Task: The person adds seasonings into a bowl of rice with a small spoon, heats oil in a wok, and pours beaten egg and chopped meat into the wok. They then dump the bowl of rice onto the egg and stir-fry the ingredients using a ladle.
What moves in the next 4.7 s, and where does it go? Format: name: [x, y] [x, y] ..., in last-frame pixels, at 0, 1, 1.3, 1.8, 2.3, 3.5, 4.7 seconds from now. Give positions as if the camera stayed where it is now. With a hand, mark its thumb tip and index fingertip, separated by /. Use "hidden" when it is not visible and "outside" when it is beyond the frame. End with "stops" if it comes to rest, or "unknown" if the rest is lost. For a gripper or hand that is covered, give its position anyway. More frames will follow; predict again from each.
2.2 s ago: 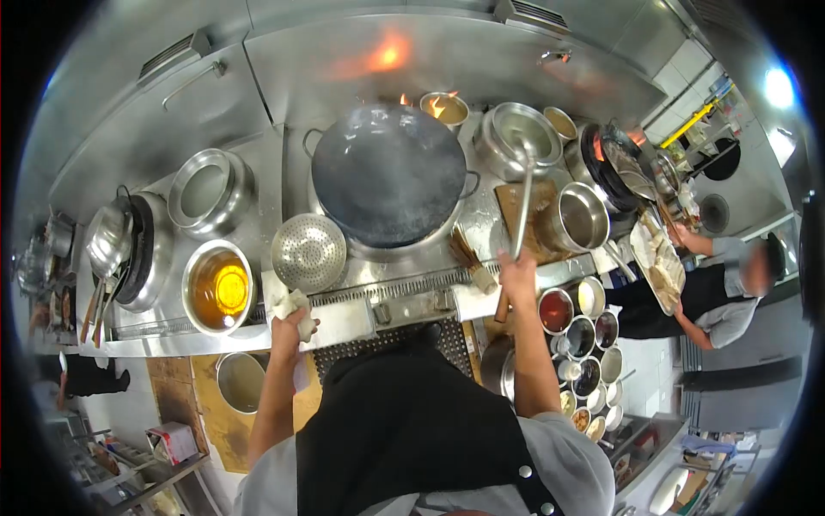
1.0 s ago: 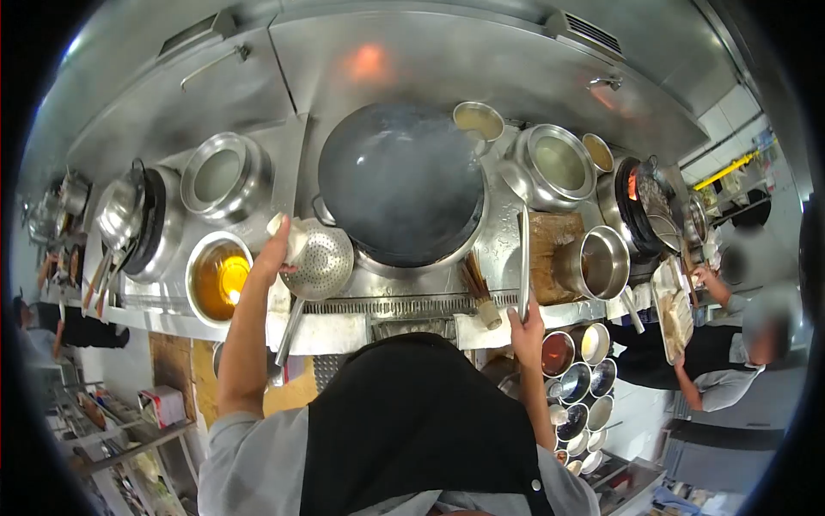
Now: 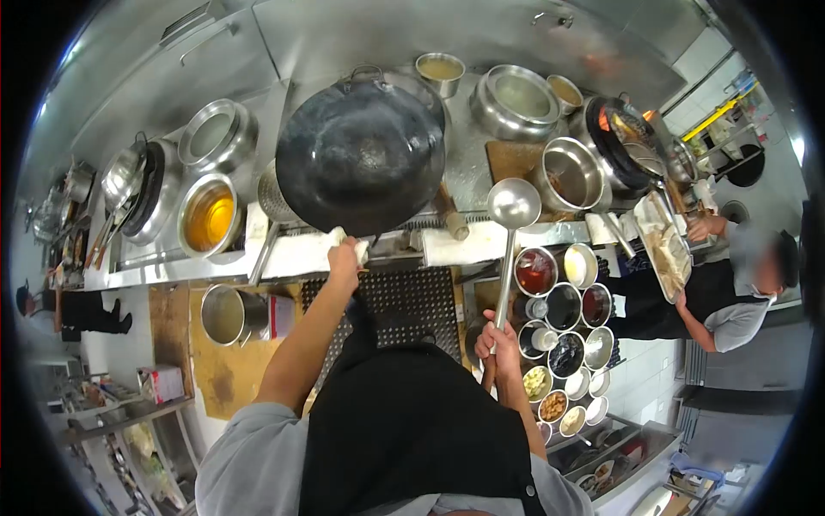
large black wok: [360, 157] [358, 201] stops
long steel ladle with wooden handle: [507, 271] [221, 235] [189, 260] [207, 249] [186, 259] [398, 270] [196, 265]
small white cloth: [348, 245] [262, 445] [254, 435] [232, 393] [241, 417] [260, 381] [223, 371]
left hand: [352, 238]/[357, 243] [268, 445]/[267, 447] [260, 437]/[260, 436] [239, 398]/[237, 396] [249, 420]/[246, 417] [267, 388]/[263, 382] [228, 372]/[229, 371]
right hand: [491, 324]/[486, 313] [232, 255]/[235, 249] [194, 269]/[200, 273] [217, 273]/[222, 265] [192, 274]/[198, 275] [392, 313]/[394, 300] [203, 290]/[206, 288]

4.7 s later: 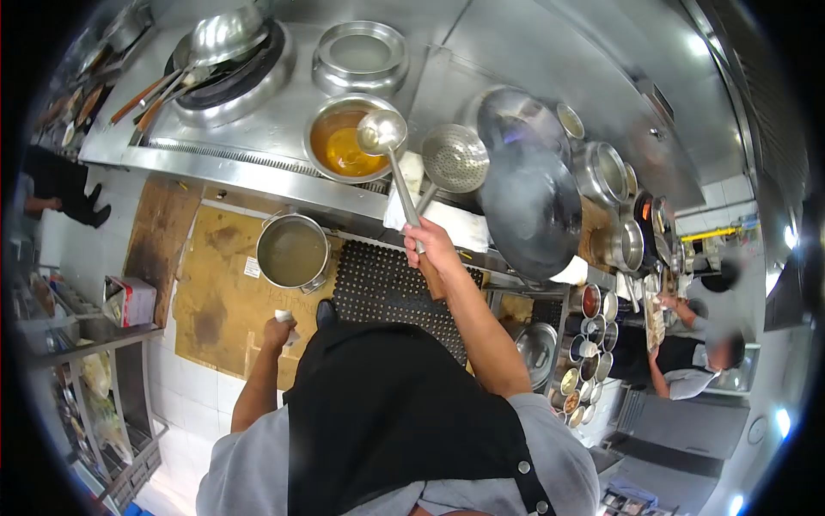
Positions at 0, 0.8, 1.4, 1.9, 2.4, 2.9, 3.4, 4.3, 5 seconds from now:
large black wok: [531, 210] [522, 205] [530, 144] [528, 138] stops
long steel ladle with wooden handle: [405, 197] [574, 286] [610, 219] [608, 215] [520, 184] [446, 185] [589, 285] outside outside
small white cloth: [285, 320] [527, 282] [523, 185] [531, 183] [358, 350] [326, 352] [337, 321] [471, 453] outside
left hand: [295, 323]/[292, 322] [537, 275]/[532, 279] [533, 185]/[532, 188] [538, 174]/[537, 183] [372, 353]/[367, 354] [332, 358]/[327, 354] [340, 333]/[334, 327] [466, 459]/[468, 453] outside
right hand: [406, 230]/[403, 227] [571, 313]/[567, 307] [611, 247]/[603, 238] [608, 235]/[603, 230] [523, 216]/[517, 209] [452, 227]/[446, 214] [580, 322]/[574, 302] outside outside

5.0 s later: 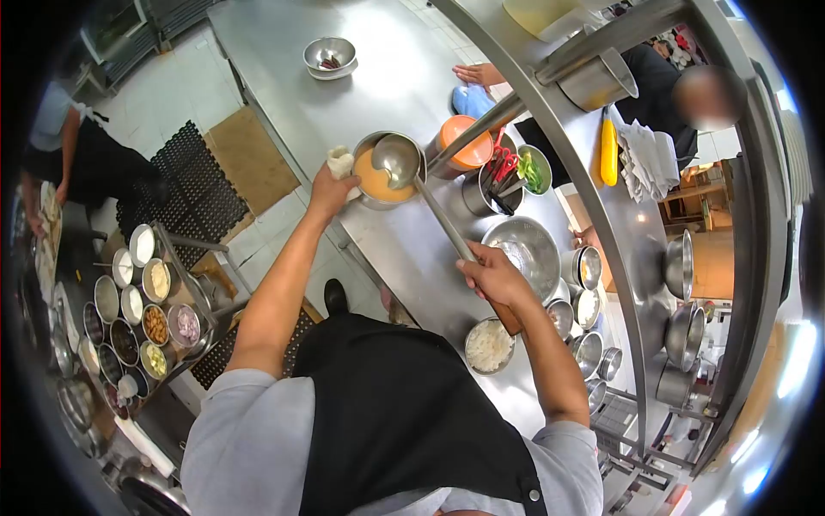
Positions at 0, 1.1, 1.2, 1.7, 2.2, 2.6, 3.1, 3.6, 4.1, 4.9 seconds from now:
large black wok: [144, 498] [144, 498] [144, 498] [144, 498] [144, 498] [144, 498] [144, 498] [144, 498] [144, 498] outside
long steel ladle with wooden handle: [442, 219] [428, 207] [426, 208] [425, 234] [458, 269] [432, 314] [267, 463] outside outside outside
small white cloth: [342, 165] [306, 281] [296, 297] [270, 343] [312, 401] [320, 433] [305, 472] [327, 499] outside outside
left hand: [359, 177]/[348, 158] [313, 291]/[304, 279] [302, 309]/[294, 299] [280, 351]/[273, 346] [322, 404]/[314, 404] [329, 434]/[328, 436] [314, 471]/[312, 470] [327, 496]/[331, 496] outside outside
right hand: [460, 264]/[454, 256] [462, 238]/[452, 243] [461, 242]/[453, 247] [453, 266]/[434, 264] [479, 286]/[463, 286] [462, 334]/[447, 328] [306, 477]/[301, 471] outside outside outside

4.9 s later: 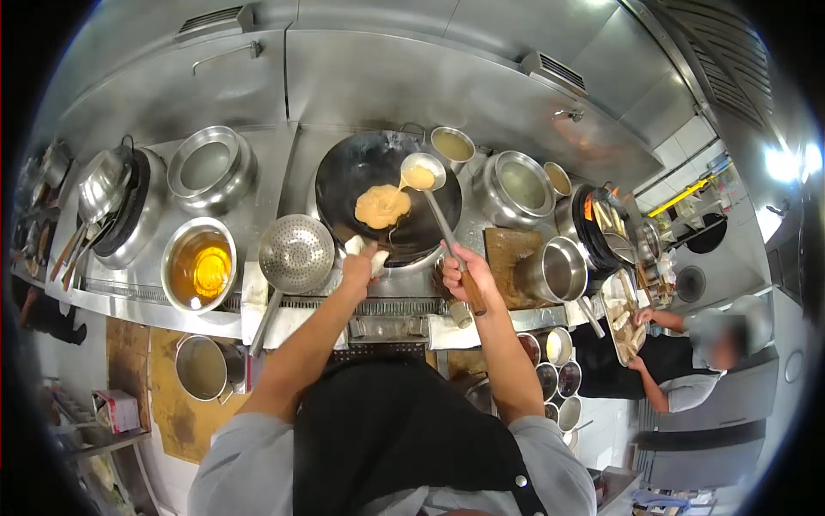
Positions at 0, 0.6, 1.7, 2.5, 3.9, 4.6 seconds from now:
long steel ladle with wooden handle: [443, 226] [406, 235] [401, 242] [419, 234] [482, 263] [483, 340]
small white cloth: [366, 253] [287, 346] [285, 339] [325, 351] [298, 355] [397, 357]
left hand: [372, 245]/[374, 253] [297, 355]/[298, 346] [294, 349]/[292, 338] [339, 364]/[327, 352] [309, 369]/[298, 353] [400, 365]/[407, 360]
right hand: [455, 246]/[449, 247] [405, 269]/[404, 259] [404, 283]/[406, 258] [427, 267]/[427, 243] [462, 311]/[483, 288] [393, 388]/[401, 373]

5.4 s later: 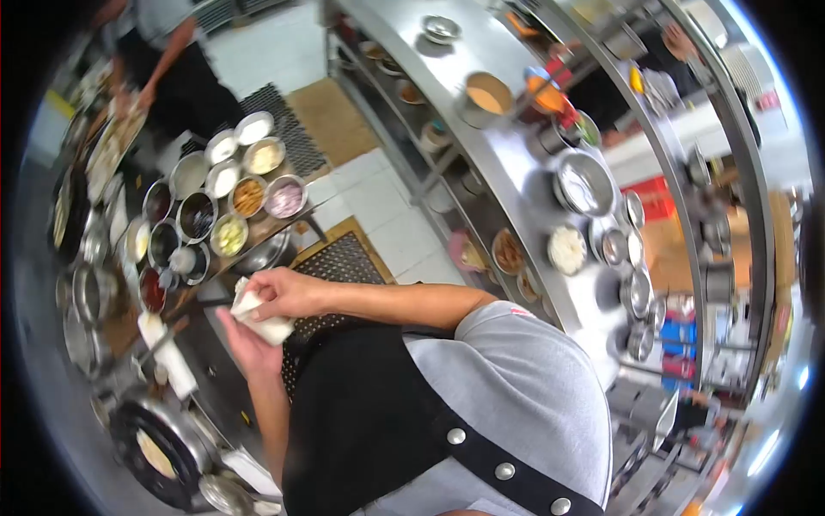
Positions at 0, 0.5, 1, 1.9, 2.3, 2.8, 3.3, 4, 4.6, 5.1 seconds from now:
small white cloth: [262, 313] [311, 288] [344, 321] [351, 373] [328, 427] [354, 470] [393, 446] [363, 485] [365, 474] [334, 433]
small steel meat bowl: [614, 246] [614, 246] [614, 246] [644, 236] [563, 131] hidden [131, 473] [147, 479] [130, 474] [300, 259]
left hand: [221, 306]/[251, 282] [317, 283]/[319, 274] [357, 324]/[349, 311] [364, 379]/[354, 368] [343, 428]/[337, 428] [349, 465]/[353, 463] [388, 439]/[388, 440] [359, 480]/[359, 480] [370, 470]/[370, 472] [325, 451]/[320, 451]
right hand: [256, 318]/[247, 303] [470, 292]/[470, 292] [613, 281]/[610, 290] [636, 247]/[636, 245] [554, 154]/[553, 142] [48, 363]/[38, 349] [126, 460]/[118, 471] [142, 469]/[136, 480] [127, 460]/[113, 464] [316, 251]/[318, 229]

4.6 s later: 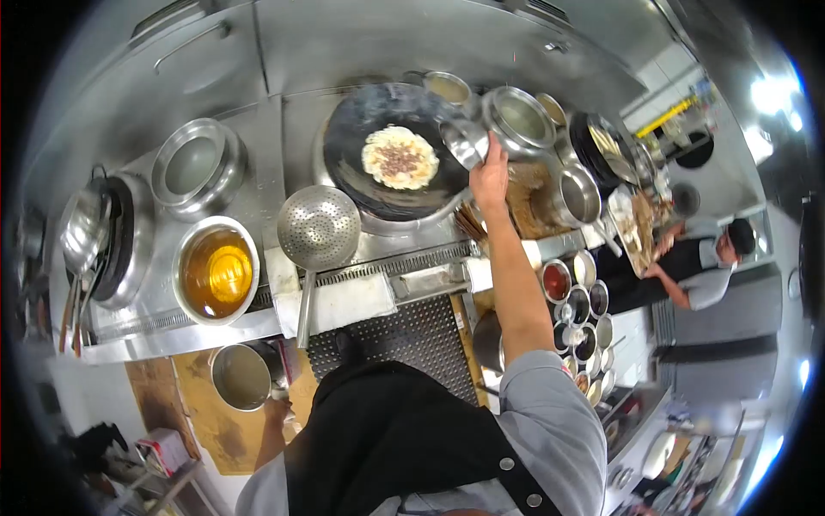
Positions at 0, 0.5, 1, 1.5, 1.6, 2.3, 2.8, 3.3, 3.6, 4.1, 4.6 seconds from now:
long steel ladle with wooden handle: [514, 266] [514, 266] [514, 266] [514, 266] [514, 266] [514, 266] [514, 266] [508, 250] [510, 249] [461, 199] [454, 194]
small white cloth: [280, 396] [361, 401] [448, 395] [446, 367] [424, 335] [391, 212] [364, 227] [411, 239] [397, 214] [389, 210] [384, 206]
small steel meat bowl: [464, 143] [568, 450] outside hidden hidden hidden hidden hidden hidden hidden hidden
left hand: [287, 405]/[283, 403] [339, 382]/[338, 375] [442, 403]/[444, 395] [449, 378]/[446, 375] [436, 327]/[435, 333] [398, 208]/[397, 206] [374, 221]/[374, 219] [418, 229]/[417, 233] [404, 205]/[405, 208] [396, 199]/[398, 204] [392, 199]/[393, 202]
right hand: [484, 163]/[494, 134] [575, 464]/[578, 460] outside [466, 479]/[461, 479] [479, 457]/[479, 455] [479, 353]/[480, 347] [505, 318]/[503, 315] [526, 288]/[535, 271] [517, 288]/[520, 284] [485, 239]/[485, 213] [473, 234]/[476, 205]

